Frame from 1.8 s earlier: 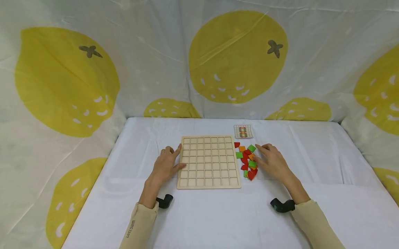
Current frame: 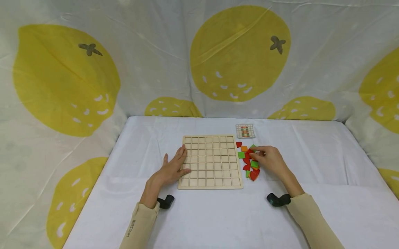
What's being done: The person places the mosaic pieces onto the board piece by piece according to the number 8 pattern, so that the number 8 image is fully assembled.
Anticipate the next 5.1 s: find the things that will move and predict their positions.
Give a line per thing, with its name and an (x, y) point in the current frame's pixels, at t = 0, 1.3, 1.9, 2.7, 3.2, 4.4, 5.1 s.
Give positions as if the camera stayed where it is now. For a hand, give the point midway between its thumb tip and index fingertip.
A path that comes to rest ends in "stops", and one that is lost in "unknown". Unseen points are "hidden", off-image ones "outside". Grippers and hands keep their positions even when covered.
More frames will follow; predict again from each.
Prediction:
red quarter-circle tile: (249, 151) (248, 154) (247, 155) (246, 155) (244, 152) (218, 147) (215, 145)
right hand: (244, 153) (241, 156) (241, 156) (241, 157) (239, 154) (214, 147) (211, 146)

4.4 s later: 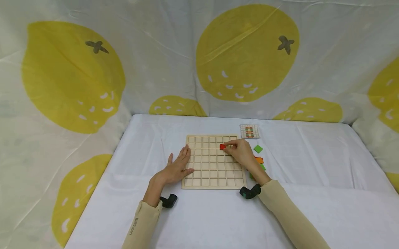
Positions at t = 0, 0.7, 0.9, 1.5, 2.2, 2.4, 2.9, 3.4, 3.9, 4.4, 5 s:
orange square tile: (247, 149) (247, 149) (247, 149) (247, 149) (247, 149) (246, 149) (244, 148) (246, 149) (247, 150) (244, 147) (222, 146)
right hand: (217, 147) (215, 145) (215, 146) (236, 152) (244, 151) (243, 151) (240, 150) (242, 150) (244, 152) (240, 148) (218, 147)

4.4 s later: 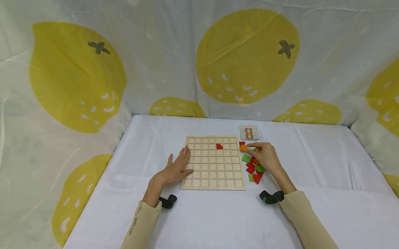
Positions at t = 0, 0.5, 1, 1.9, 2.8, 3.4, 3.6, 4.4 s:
orange square tile: (244, 148) (222, 147) (214, 147) stops
right hand: (240, 149) (218, 148) (210, 146) (208, 146) (236, 151) (243, 152) (246, 151) (240, 146)

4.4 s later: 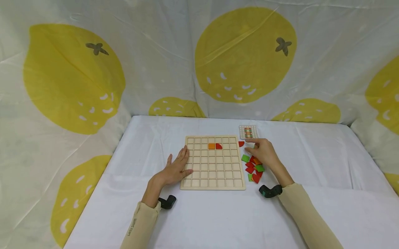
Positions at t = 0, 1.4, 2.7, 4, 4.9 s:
red quarter-circle tile: (241, 144) (243, 150) (244, 151) (207, 146) (205, 146)
right hand: (240, 145) (239, 152) (240, 152) (202, 146) (199, 146)

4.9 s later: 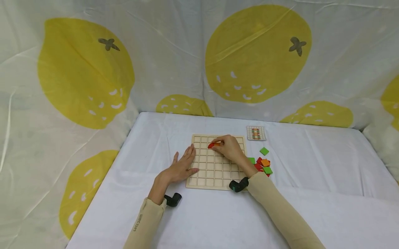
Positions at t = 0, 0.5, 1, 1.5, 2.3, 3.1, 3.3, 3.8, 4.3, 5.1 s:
green square tile: (252, 160) (252, 160) (252, 160) (252, 160) (252, 160) (251, 158) (252, 156) (252, 156) (252, 153) (228, 153)
right hand: (205, 145) (206, 145) (222, 149) (242, 155) (248, 161) (247, 159) (248, 158) (249, 158) (249, 155) (224, 154)

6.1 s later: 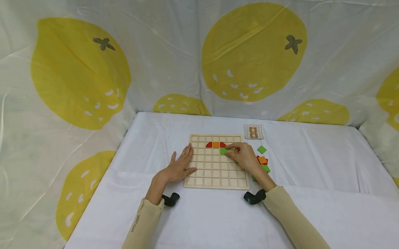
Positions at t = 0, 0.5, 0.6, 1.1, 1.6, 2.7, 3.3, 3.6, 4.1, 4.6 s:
right hand: (219, 151) (222, 150) (226, 149) (246, 153) (257, 159) (253, 159) (250, 156) stops

